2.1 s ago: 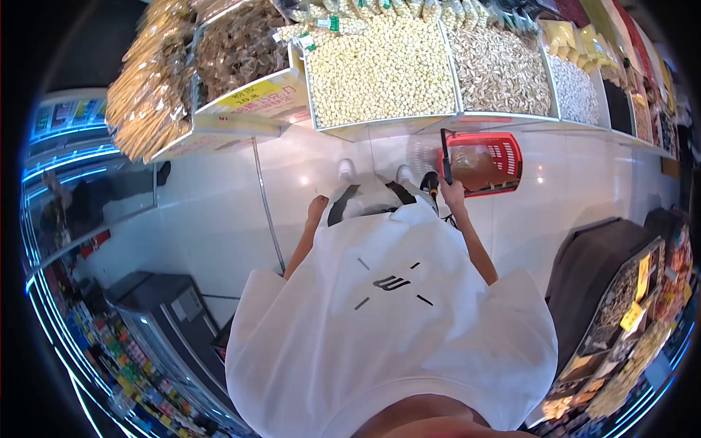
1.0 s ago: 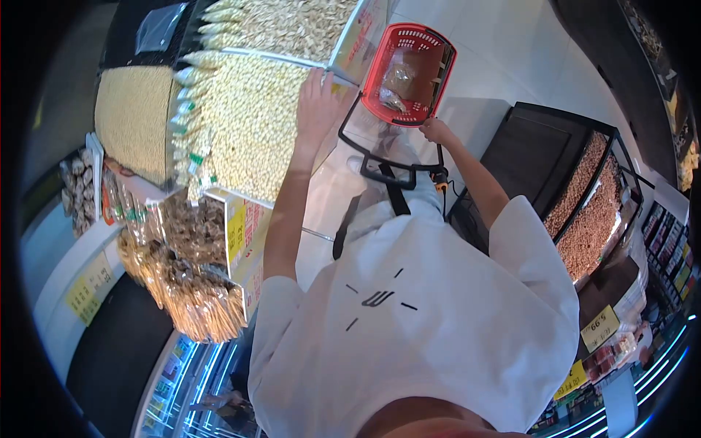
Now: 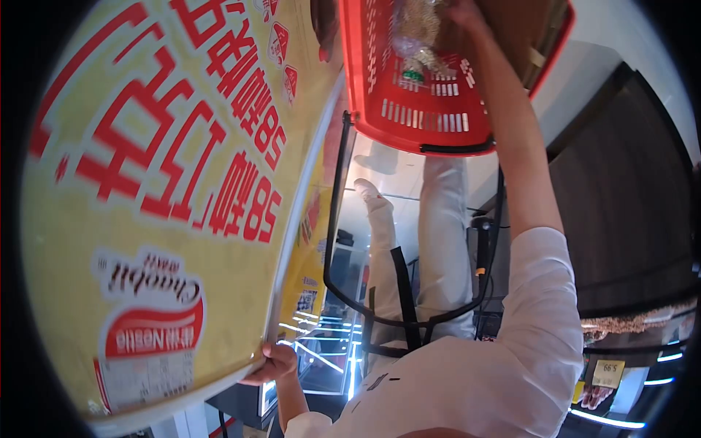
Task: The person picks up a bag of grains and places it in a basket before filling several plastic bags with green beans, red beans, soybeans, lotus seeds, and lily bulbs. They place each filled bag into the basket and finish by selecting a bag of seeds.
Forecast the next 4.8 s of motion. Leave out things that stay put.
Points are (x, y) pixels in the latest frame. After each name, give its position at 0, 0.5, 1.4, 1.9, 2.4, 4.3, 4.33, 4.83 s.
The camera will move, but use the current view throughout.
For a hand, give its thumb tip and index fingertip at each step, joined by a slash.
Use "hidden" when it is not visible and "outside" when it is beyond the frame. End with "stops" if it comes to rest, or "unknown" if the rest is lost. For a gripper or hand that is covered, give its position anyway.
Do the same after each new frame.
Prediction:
clear plastic bag of soybeans: (419, 24) (421, 31) (429, 333) (383, 407) (308, 428) (250, 392) (247, 393) (234, 383)
left hand: (263, 348)/(229, 374) (269, 348)/(233, 376) (258, 407)/(223, 410) (205, 360)/(208, 351) (299, 433)/(280, 436) (251, 388)/(246, 386) (248, 389)/(244, 386) (232, 386)/(226, 381)
right hand: (447, 3)/outside (424, 39)/(432, 38) (444, 320)/(465, 307) (392, 425)/(410, 416) (311, 432)/(306, 435) (285, 373)/(277, 362) (265, 372)/(259, 359) (238, 381)/(233, 357)

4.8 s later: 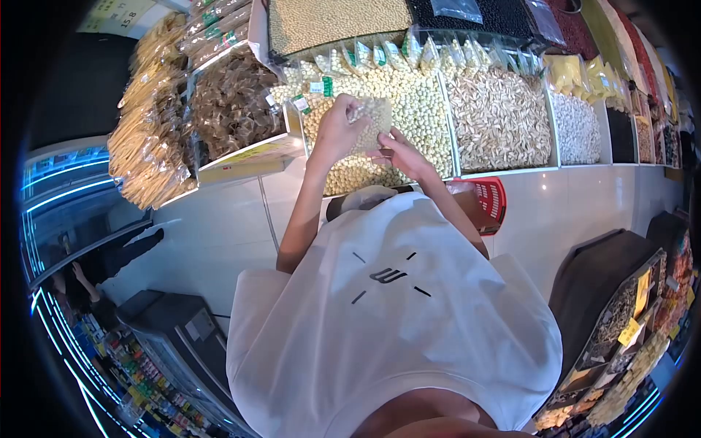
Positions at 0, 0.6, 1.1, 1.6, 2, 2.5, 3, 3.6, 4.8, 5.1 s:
clear plastic bag of soybeans: (370, 123) (372, 165) (363, 156) (371, 145) (371, 138) (357, 128) (357, 131) stops
left hand: (369, 118)/(357, 105) (377, 152)/(375, 144) (363, 139)/(360, 130) (383, 146)/(376, 135) (381, 126)/(368, 116) (356, 107)/(344, 97) (353, 109)/(340, 99) (354, 106)/(341, 97) (350, 112)/(351, 108) (348, 114)/(354, 115)
right hand: (382, 134)/(378, 127) (438, 189)/(437, 186) (433, 243)/(433, 244) (449, 261)/(450, 258) (368, 171)/(376, 165) (430, 205)/(431, 201) (427, 270)/(431, 270) (429, 273)/(430, 272) (405, 168)/(411, 167) (359, 135)/(365, 130)

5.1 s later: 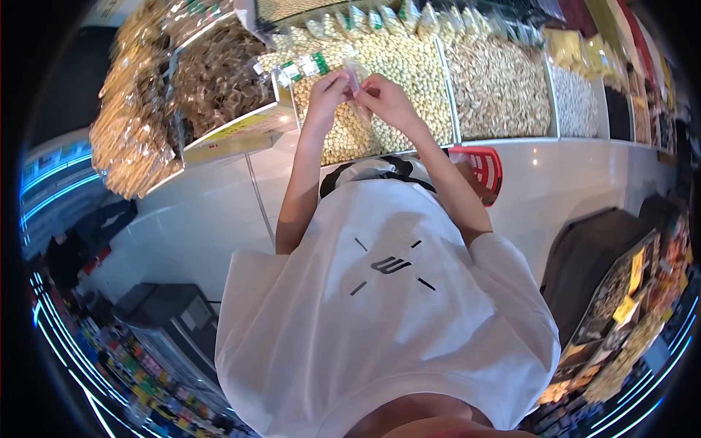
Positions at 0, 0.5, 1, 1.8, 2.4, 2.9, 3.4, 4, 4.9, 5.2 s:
clear plastic bag of soybeans: (357, 96) (366, 93) (370, 95) (369, 85) (385, 78) (368, 63) (366, 36) outside outside outside
left hand: (345, 76)/(352, 77) (357, 82)/(362, 80) (368, 82)/(371, 87) (360, 89)/(347, 97) (359, 43)/(365, 47) (317, 12)/(358, 14) (378, 55)/(364, 29) outside outside outside
right hand: (358, 97)/(363, 93) (370, 88)/(369, 89) (374, 91)/(375, 90) (389, 75)/(395, 81) (421, 90)/(421, 43) (385, 95)/(371, 47) (385, 52)/(382, 35) outside outside outside

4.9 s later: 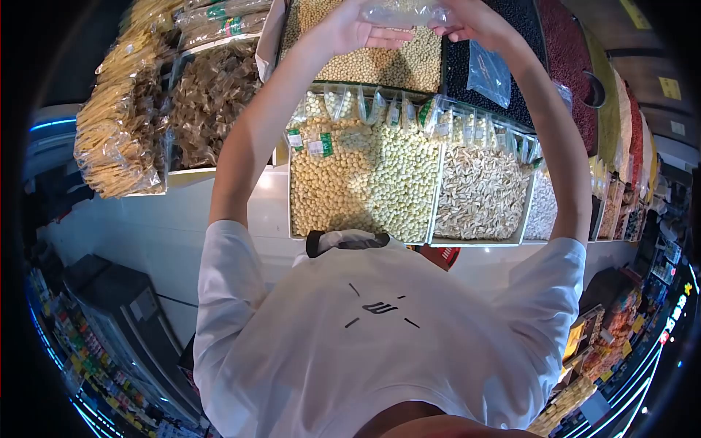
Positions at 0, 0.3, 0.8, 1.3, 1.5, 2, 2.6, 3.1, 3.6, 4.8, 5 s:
red shopping basket with black handle: (438, 256) (438, 256) (438, 256) (438, 256) (438, 256) (438, 256) (438, 256) (433, 271) (430, 277) (428, 249) (428, 249)
clear plastic bag of soybeans: (403, 13) (390, 46) (383, 66) (361, 93) (338, 83) (318, 39) stops
left hand: outside/(408, 9) (363, 18)/(374, 28) (348, 26)/(353, 26) (346, 64)/(343, 69) (282, 46)/(286, 47) (303, 187)/(307, 184) (361, 225)/(355, 230) (361, 259)/(357, 256) (389, 289)/(385, 285) (443, 245)/(462, 234) (441, 248)/(461, 234)
right hand: outside/(427, 11) (416, 75)/(417, 73) (413, 108)/(417, 106) (411, 124)/(414, 118) (402, 95)/(405, 105) (364, 96)/(367, 98) (411, 282)/(401, 286) (395, 296)/(397, 297) (377, 298)/(374, 294) (381, 232)/(382, 235) (388, 236)/(385, 239)

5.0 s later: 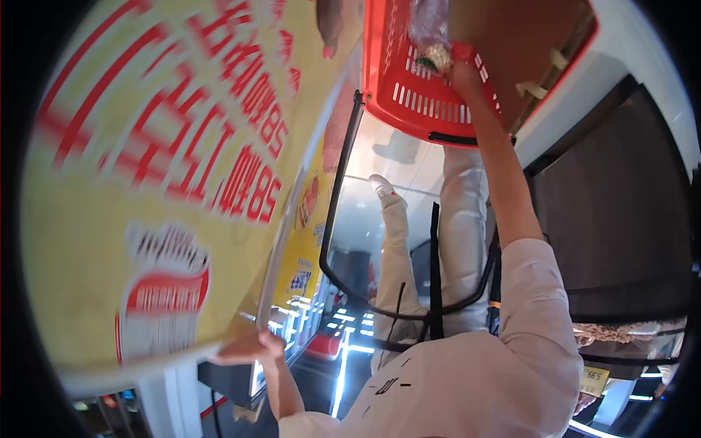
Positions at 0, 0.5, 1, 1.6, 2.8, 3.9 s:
green-labelled packet of lotus seeds: (435, 59) (414, 177) (308, 413) (272, 399) (269, 416) (263, 420)
left hand: (260, 329)/(201, 343) (265, 346)/(195, 358) (321, 405)/(298, 402) (270, 393)/(269, 395) (267, 412)/(268, 413) (265, 417)/(256, 410)
right hand: (442, 70)/(452, 70) (432, 194)/(431, 174) (306, 433)/(296, 425) (278, 406)/(267, 399) (268, 429)/(261, 413) (263, 428)/(264, 413)

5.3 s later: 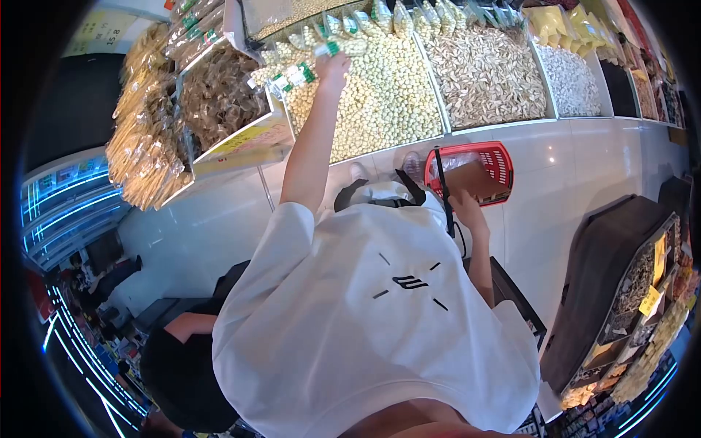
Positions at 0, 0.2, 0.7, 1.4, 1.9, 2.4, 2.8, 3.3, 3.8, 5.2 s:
red shopping basket with black handle: (469, 175) (474, 173) (481, 170) (474, 187) (488, 182) (506, 171) (498, 165) stops
green-labelled packet of lotus seeds: (337, 48) (329, 54) (345, 69) stops
small clear packet of dried lily bulbs: hidden hidden hidden hidden hidden hidden (471, 160) (471, 160) (482, 157) (517, 185)
left hand: (344, 50)/(337, 48) (341, 57)/(339, 58) (339, 169)/(340, 168) (373, 209)/(372, 209) (355, 234)/(355, 235) (419, 197)/(415, 199) (531, 138)/(538, 122) (521, 124)/(531, 116) (513, 119)/(520, 103) (520, 196)/(520, 175)
right hand: (450, 198)/(455, 192) (447, 206)/(451, 208) (451, 194)/(454, 205) (444, 219)/(450, 227) (442, 229)/(448, 230) (462, 201)/(464, 202) (484, 197)/(479, 198) (479, 168)/(478, 167) (495, 158)/(492, 161) (526, 188)/(523, 180)

